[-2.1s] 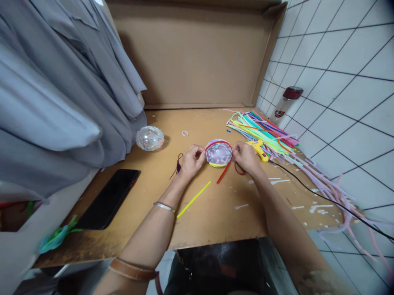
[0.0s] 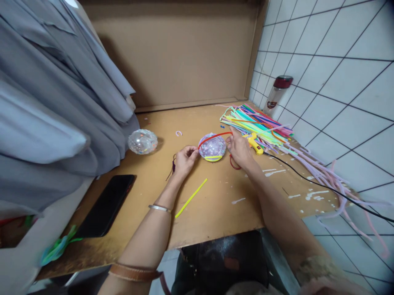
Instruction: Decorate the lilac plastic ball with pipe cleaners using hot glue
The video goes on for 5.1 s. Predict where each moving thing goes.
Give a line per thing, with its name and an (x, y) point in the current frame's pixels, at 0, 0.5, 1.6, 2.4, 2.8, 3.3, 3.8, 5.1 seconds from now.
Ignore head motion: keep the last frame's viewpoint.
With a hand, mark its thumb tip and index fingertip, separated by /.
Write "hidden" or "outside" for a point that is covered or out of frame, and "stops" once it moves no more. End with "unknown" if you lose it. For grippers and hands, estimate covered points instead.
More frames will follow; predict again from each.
red pipe cleaner: (224, 134) (221, 138) (219, 137) (219, 138) (217, 138) (217, 137) (217, 138) (214, 140)
right hand: (229, 137)/(226, 128) (229, 140)/(223, 138) (228, 143)/(225, 145) (225, 146)/(222, 146) (225, 147)/(221, 146) (224, 147)/(218, 144) (226, 149)/(221, 147) (223, 149)/(219, 149)

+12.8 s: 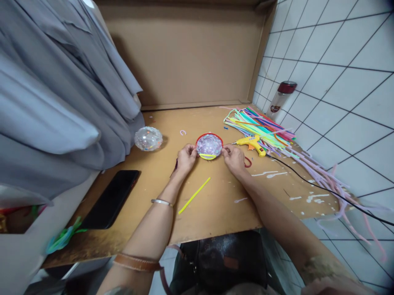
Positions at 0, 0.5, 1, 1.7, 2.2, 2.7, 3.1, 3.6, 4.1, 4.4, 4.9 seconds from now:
red pipe cleaner: (217, 136) (218, 137) (218, 136) (217, 135) (217, 135) (217, 136) (217, 138) (217, 141) stops

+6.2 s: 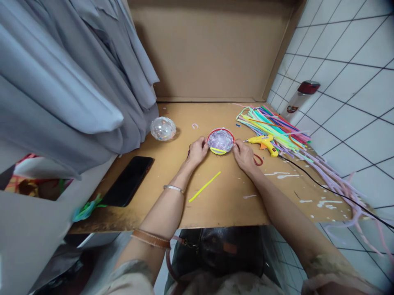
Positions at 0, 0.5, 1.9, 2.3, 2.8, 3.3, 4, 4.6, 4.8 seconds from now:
lilac plastic ball with yellow ring: (220, 141) (223, 141) (222, 132) stops
red pipe cleaner: (228, 131) (232, 132) (243, 125) (248, 125) stops
left hand: (207, 143)/(207, 146) (207, 141)/(207, 143) (212, 137)/(211, 142) (219, 142)/(217, 144) (221, 144)/(218, 146) (223, 144)/(219, 147) (224, 146)/(219, 147) stops
right hand: (234, 145)/(231, 146) (237, 144)/(234, 146) (242, 138)/(243, 141) (245, 135)/(247, 140) stops

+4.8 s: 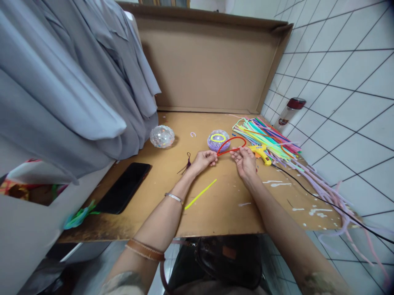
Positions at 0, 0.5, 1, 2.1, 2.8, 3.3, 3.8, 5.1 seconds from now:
lilac plastic ball with yellow ring: (219, 141) (219, 141) (219, 141) (219, 141) (219, 141) (219, 141) (217, 146) (219, 150)
red pipe cleaner: (243, 138) (240, 139) (235, 144) (231, 141) (230, 128) (229, 129) (228, 142) (229, 148)
left hand: (221, 156)/(216, 158) (216, 157)/(214, 158) (210, 152)/(208, 155) (207, 142)/(203, 150) (203, 126)/(201, 132) (205, 132)/(203, 135) (205, 148)/(204, 151) (205, 151)/(206, 154)
right hand: (237, 145)/(241, 149) (235, 146)/(238, 150) (234, 147)/(236, 150) (234, 148)/(233, 151) (235, 136)/(235, 142) (232, 136)/(234, 136) (231, 148)/(234, 149) (232, 153)/(233, 154)

